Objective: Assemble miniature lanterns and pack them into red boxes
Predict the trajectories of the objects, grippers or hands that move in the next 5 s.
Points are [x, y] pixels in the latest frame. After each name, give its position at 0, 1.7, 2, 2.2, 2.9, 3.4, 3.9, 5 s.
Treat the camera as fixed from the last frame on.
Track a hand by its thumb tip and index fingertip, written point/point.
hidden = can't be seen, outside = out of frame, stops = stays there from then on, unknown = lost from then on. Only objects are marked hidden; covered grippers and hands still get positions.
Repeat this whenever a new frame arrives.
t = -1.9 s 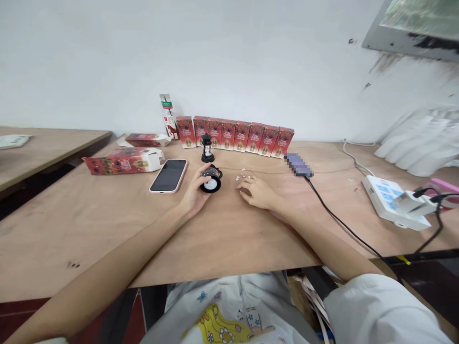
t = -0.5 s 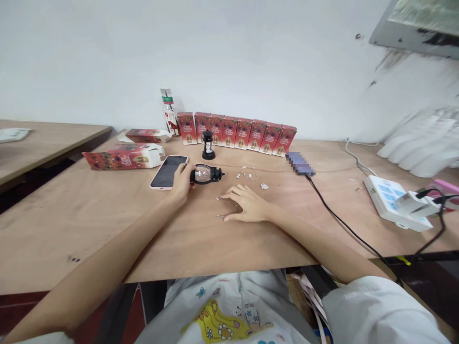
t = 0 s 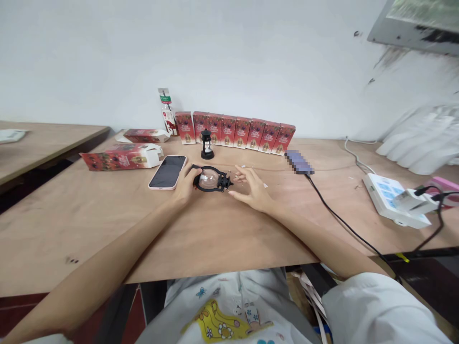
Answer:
black lantern with oval frame and clear globe: [210, 179] [212, 179] [213, 178] [213, 179] [214, 179] [227, 176] [231, 178] [236, 173]
thin wire lantern handle: [234, 179] [238, 179] [238, 179] [238, 179] [239, 178] [250, 170] [235, 177] hidden
red lantern box with white flaps: [120, 158] [120, 158] [120, 158] [120, 158] [120, 158] [120, 158] [120, 158] [194, 171]
left hand: [201, 170]/[201, 171] [200, 169]/[207, 172] [202, 169]/[209, 171] [202, 169]/[208, 171] [199, 169]/[201, 170] [226, 187]/[215, 177] [233, 197]/[222, 185] [198, 191]/[197, 170]
right hand: [231, 193]/[233, 169] [230, 193]/[232, 173] [231, 193]/[234, 171] [232, 194]/[232, 172] [232, 193]/[232, 173] [248, 174]/[248, 163] [232, 195]/[222, 185] [228, 204]/[225, 189]

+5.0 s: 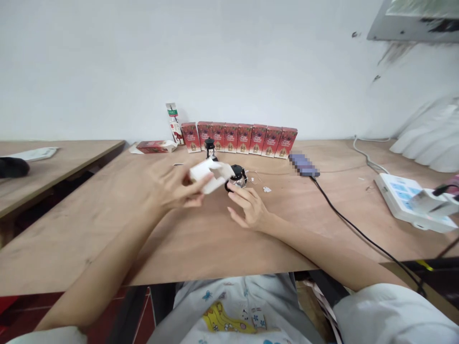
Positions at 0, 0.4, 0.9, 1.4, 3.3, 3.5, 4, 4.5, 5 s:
black lantern with oval frame and clear globe: [237, 178] [237, 178] [237, 178] [237, 178] [237, 178] [233, 183] [240, 153] [211, 155] [207, 165]
red lantern box with white flaps: [197, 178] [206, 192] [205, 195] [203, 199] [199, 185] [202, 188] [208, 190] stops
left hand: [202, 196]/[201, 177] [220, 204]/[221, 196] [217, 208]/[217, 196] [216, 208]/[220, 196] [205, 191]/[185, 158] [205, 193]/[196, 166] [216, 198]/[200, 171] [218, 195]/[197, 175] [218, 198]/[199, 168]
right hand: [231, 209]/[226, 194] [232, 205]/[234, 210] [230, 206]/[227, 205] [239, 204]/[228, 198] [232, 199]/[234, 177] [238, 191]/[248, 156] [250, 142]/[228, 148] [210, 163]/[217, 148] [214, 181]/[211, 164]

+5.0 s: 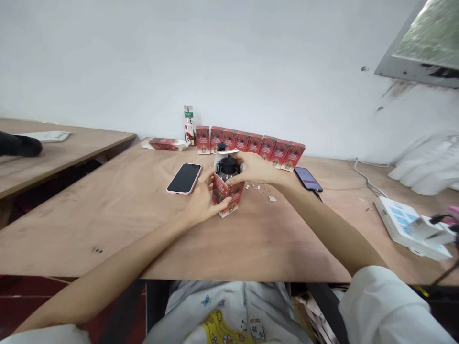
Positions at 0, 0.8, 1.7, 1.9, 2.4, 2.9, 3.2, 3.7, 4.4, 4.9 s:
black lantern with oval frame and clear globe: [229, 168] hidden [233, 167] [246, 155] [246, 160] [226, 169] [225, 175] hidden hidden hidden
red lantern box with white flaps: [228, 193] [230, 193] [224, 190] [226, 190] [227, 191] [226, 191] [226, 191] [230, 192] [227, 193] [239, 180]
left hand: [228, 200]/[216, 169] [226, 200]/[229, 170] [226, 199]/[218, 166] [227, 199]/[216, 168] [228, 201]/[219, 169] [227, 197]/[216, 166] [227, 196]/[216, 161] [226, 199]/[229, 169] [226, 194]/[212, 171] [200, 147]/[193, 131]
right hand: [228, 184]/[226, 167] [234, 177]/[232, 183] [239, 155]/[235, 151] [261, 133]/[253, 138] [255, 133]/[249, 144] [220, 157]/[221, 152] [216, 169]/[220, 164] [244, 162]/[238, 153] [233, 174]/[221, 171] [239, 188]/[241, 153]

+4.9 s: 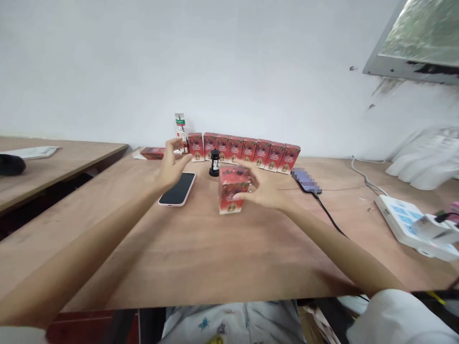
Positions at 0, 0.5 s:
red lantern box with white flaps: [233, 189] [252, 161]
left hand: [192, 156]/[184, 140] [197, 146]/[195, 134]
right hand: [234, 198]/[234, 160] [251, 162]/[255, 145]

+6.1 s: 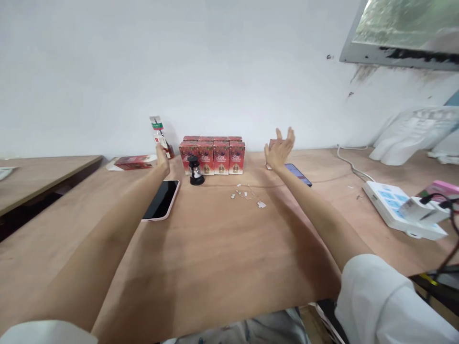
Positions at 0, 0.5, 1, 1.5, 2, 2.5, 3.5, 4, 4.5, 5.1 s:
small black cylindrical lantern: [195, 170] [195, 170] [196, 170] [195, 172] [210, 209] [215, 218] [220, 217] [218, 218] [212, 215] [206, 211]
red lantern box: [275, 153] [253, 151] [250, 154] stops
right hand: [268, 146]/[275, 132] [249, 143]/[252, 141] [265, 168]/[266, 156] [257, 203]/[253, 195] [235, 199]/[232, 198] [236, 200]/[236, 202] [242, 219]/[229, 217] unknown

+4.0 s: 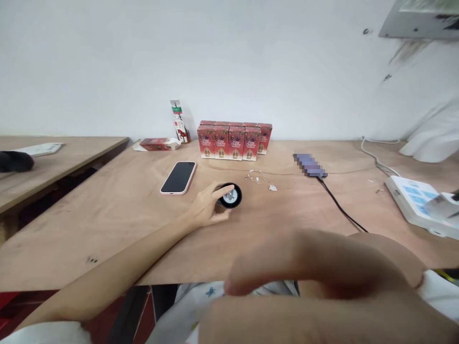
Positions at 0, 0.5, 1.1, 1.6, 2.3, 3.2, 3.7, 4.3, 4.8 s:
small black cylindrical lantern: [229, 196] [223, 193] [218, 189] [222, 194] [224, 192] [225, 194] [226, 193] [222, 189] [221, 189]

